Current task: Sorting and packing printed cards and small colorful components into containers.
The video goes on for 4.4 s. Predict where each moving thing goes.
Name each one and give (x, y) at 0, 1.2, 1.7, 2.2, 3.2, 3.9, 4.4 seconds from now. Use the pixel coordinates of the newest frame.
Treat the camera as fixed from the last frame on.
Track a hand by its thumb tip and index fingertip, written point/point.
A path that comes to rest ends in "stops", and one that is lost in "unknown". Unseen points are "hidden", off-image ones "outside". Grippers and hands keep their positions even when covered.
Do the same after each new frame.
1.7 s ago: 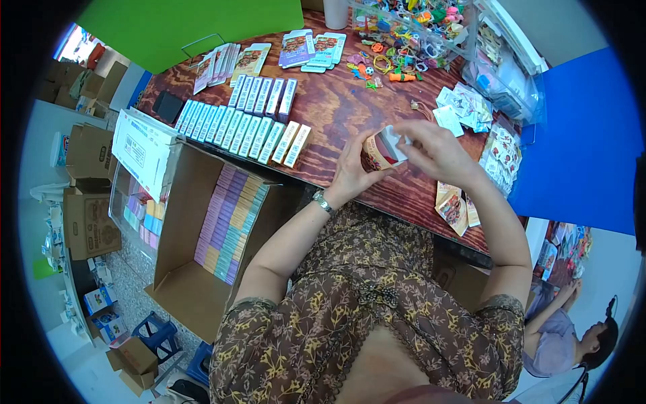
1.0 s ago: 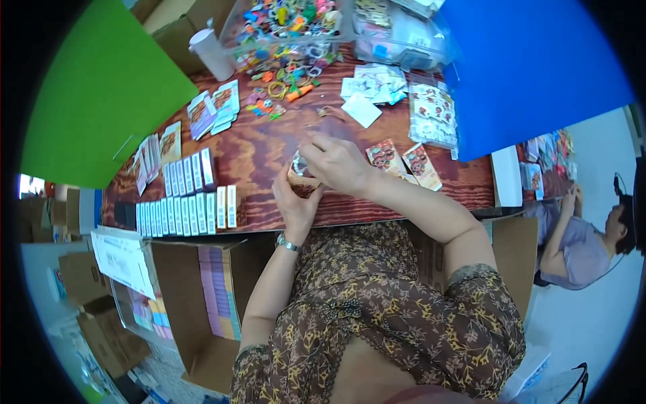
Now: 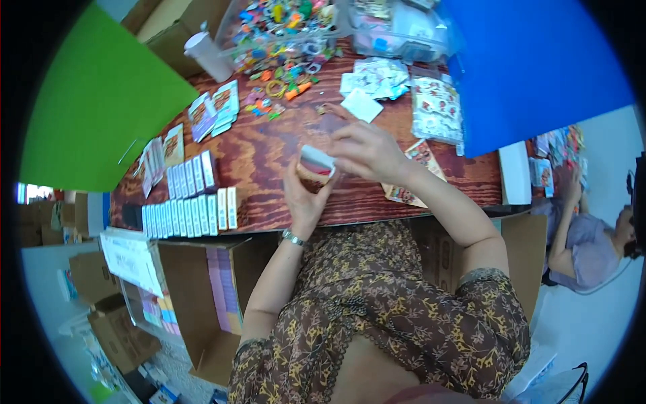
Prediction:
yellow printed carton: (314, 171) (312, 178) (313, 175) (312, 173) (316, 183) (307, 183) (309, 183)
small printed sticker: hidden hidden (438, 101) (309, 167) hidden hidden hidden
left hand: (335, 179)/(298, 156) (329, 186)/(299, 162) (331, 184)/(297, 160) (331, 181)/(292, 158) (313, 189)/(306, 178) (310, 189)/(298, 177) (313, 189)/(307, 182)
right hand: (338, 162)/(333, 151) (431, 126)/(436, 119) (433, 110)/(435, 100) (323, 172)/(316, 161) (329, 170)/(325, 166) (323, 183)/(311, 179) (334, 190)/(318, 177)

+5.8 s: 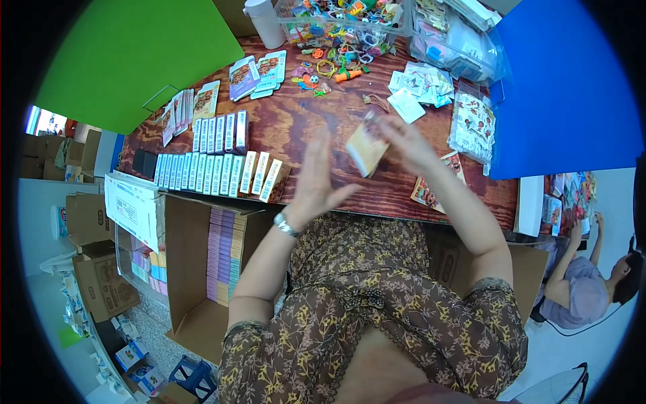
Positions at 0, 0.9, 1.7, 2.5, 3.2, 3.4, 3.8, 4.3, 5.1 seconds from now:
yellow printed carton: (367, 144) (348, 155) (341, 155) (340, 156) (336, 158) (334, 152) (339, 159) (342, 152) (348, 160)
white square packet: (406, 105) (402, 98) (349, 150) hidden hidden hidden hidden hidden hidden
small brown corded trinket: (372, 100) (372, 100) (372, 100) (375, 100) (336, 93) (350, 99) hidden hidden hidden
left hand: (359, 182)/(330, 131) (357, 169)/(337, 139) (354, 167)/(328, 152) (351, 170)/(326, 144) (349, 171)/(322, 147) (350, 167)/(323, 147) (355, 167)/(329, 145) (358, 167)/(331, 138) (356, 174)/(335, 147)
right hand: (379, 125)/(373, 122) (418, 104)/(419, 96) (377, 152)/(365, 145) (382, 98)/(382, 90) (334, 88)/(335, 81) (345, 92)/(341, 83) (339, 135)/(334, 124) (362, 151)/(350, 142) (466, 121)/(473, 120)

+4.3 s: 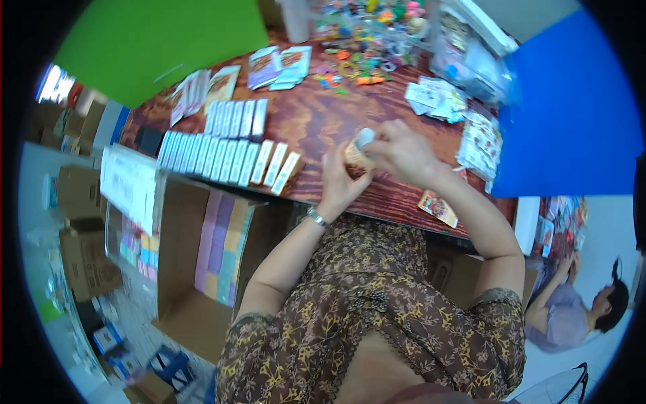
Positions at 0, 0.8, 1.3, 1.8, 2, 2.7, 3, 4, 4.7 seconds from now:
yellow printed carton: (357, 155) (355, 164) (354, 165) (356, 163) (356, 162) (359, 160) (367, 158) (363, 170) (359, 162)
small printed sticker: hidden hidden hidden hidden (473, 133) (478, 135) (395, 145) hidden hidden
right hand: (377, 156)/(366, 146) (471, 138)/(477, 137) (468, 138)/(469, 136) (460, 140)/(465, 135) (467, 139)/(471, 135) (474, 142)/(474, 135) (398, 149)/(397, 138) (378, 178)/(373, 170) (384, 174)/(385, 162)

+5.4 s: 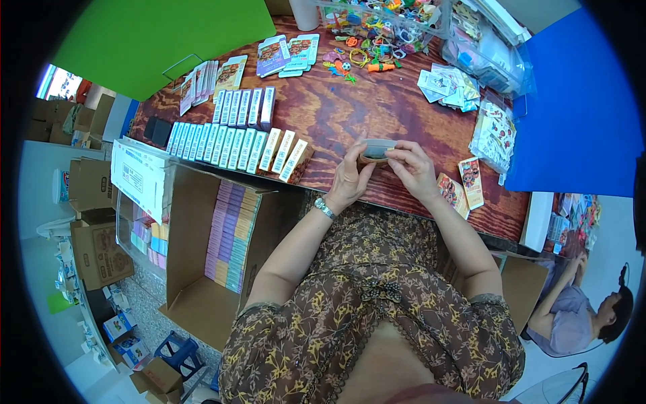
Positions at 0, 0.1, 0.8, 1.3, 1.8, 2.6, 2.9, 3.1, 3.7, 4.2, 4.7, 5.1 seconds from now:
yellow printed carton: (376, 153) (376, 153) (376, 154) (371, 153) (369, 151) (342, 157) (304, 152) (308, 154) (306, 163) stops
yellow printed carton: (452, 194) (452, 194) (452, 194) (452, 194) (452, 194) (452, 194) (452, 194) (447, 193) (389, 163) (389, 145) (380, 150) (383, 144)
left hand: (372, 164)/(362, 143) (371, 164)/(363, 143) (368, 161)/(366, 149) (367, 160)/(361, 151) (367, 159)/(366, 149) (340, 160)/(343, 152) (306, 150)/(306, 132) (317, 155)/(312, 131) (390, 178)/(396, 160) (399, 171)/(377, 135) (390, 167)/(369, 142) (392, 162)/(368, 139)
right hand: (392, 161)/(389, 153) (391, 162)/(388, 154) (388, 152)/(384, 144) (381, 157)/(376, 147) (386, 166)/(376, 154) (415, 155)/(409, 137) (439, 180)/(434, 154) (436, 207)/(429, 172) (399, 197)/(380, 204) (394, 160)/(401, 123) (434, 96)/(444, 79) (438, 95)/(448, 75)

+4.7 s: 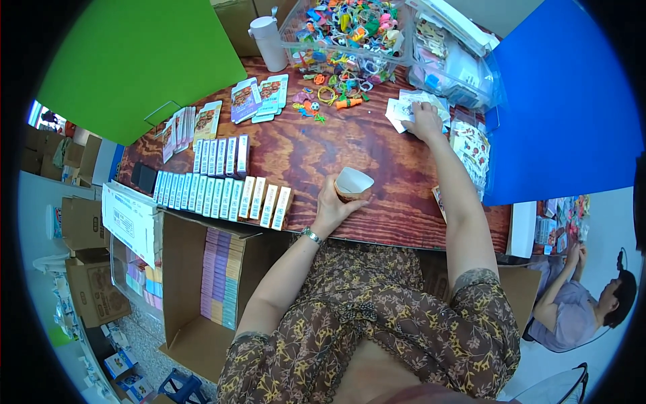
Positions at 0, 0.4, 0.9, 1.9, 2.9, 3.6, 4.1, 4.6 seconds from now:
yellow printed carton: (352, 187) (352, 181) (343, 182) (325, 177) (317, 170) (315, 167) (317, 172) (342, 176)
white packet with dark print: (406, 108) (403, 111) (366, 170) (326, 172) (326, 168) hidden hidden hidden
orange plastic toy: (348, 102) (348, 102) (348, 102) (348, 102) (342, 111) (343, 173) (345, 170) (366, 179)
small green plastic toy: (320, 118) (320, 118) (320, 118) (320, 118) (320, 118) (325, 117) (338, 161) hidden
left hand: (366, 200)/(343, 178) (367, 195)/(342, 175) (366, 193)/(338, 169) (359, 191)/(333, 169) (354, 186)/(318, 166) (356, 185)/(320, 162) (355, 185)/(320, 162) (361, 191)/(337, 163)
right hand: (405, 122)/(413, 103) (408, 121)/(415, 99) (384, 169)/(376, 152) (356, 169)/(344, 158) (352, 119)/(347, 108) (327, 121)/(327, 113) (345, 161)/(337, 151) (361, 188)/(355, 176)

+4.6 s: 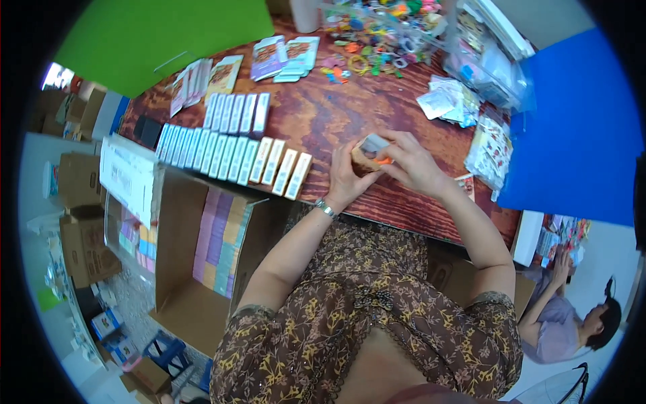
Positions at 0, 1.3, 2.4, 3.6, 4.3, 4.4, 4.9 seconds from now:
yellow printed carton: (369, 155) (355, 157) (353, 157) (367, 156) (375, 159) stops
orange plastic toy: (384, 160) (366, 161) (366, 160) (378, 161) hidden hidden hidden
small printed sticker: hidden hidden hidden (491, 143) (382, 155) hidden hidden
right hand: (379, 169)/(374, 155) (492, 140)/(495, 142) (485, 138)/(487, 139) (487, 142)/(491, 145) (384, 169)/(382, 156) (390, 163)/(389, 148) (388, 164)/(384, 155)

